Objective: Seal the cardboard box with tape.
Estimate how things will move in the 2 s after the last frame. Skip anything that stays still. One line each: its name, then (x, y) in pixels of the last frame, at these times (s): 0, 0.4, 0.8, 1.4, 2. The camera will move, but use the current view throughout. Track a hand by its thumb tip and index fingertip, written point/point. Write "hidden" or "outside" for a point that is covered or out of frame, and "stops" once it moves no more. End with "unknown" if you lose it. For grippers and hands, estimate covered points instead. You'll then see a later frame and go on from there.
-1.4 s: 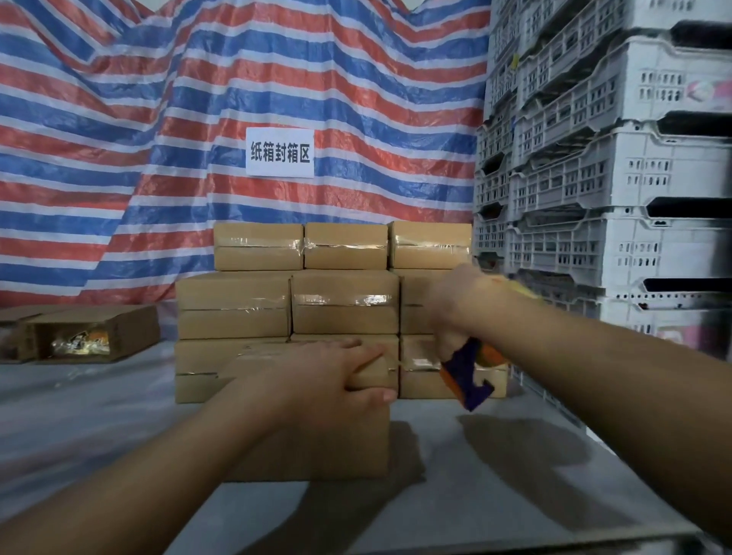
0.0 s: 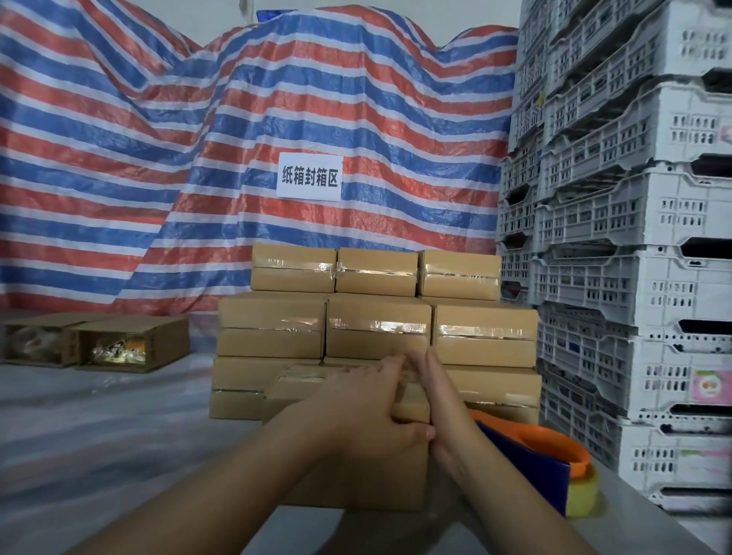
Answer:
taped cardboard box: (347, 444) (347, 444) (346, 439) (315, 297) (284, 255)
left hand: (432, 428)/(411, 353) (297, 358)/(281, 324) (297, 415)/(298, 391) (267, 258)/(252, 263) (244, 214)/(249, 232)
right hand: (425, 349)/(398, 353) (404, 385)/(418, 362) (367, 440)/(418, 373) (357, 274)/(368, 261) (325, 234)/(320, 252)

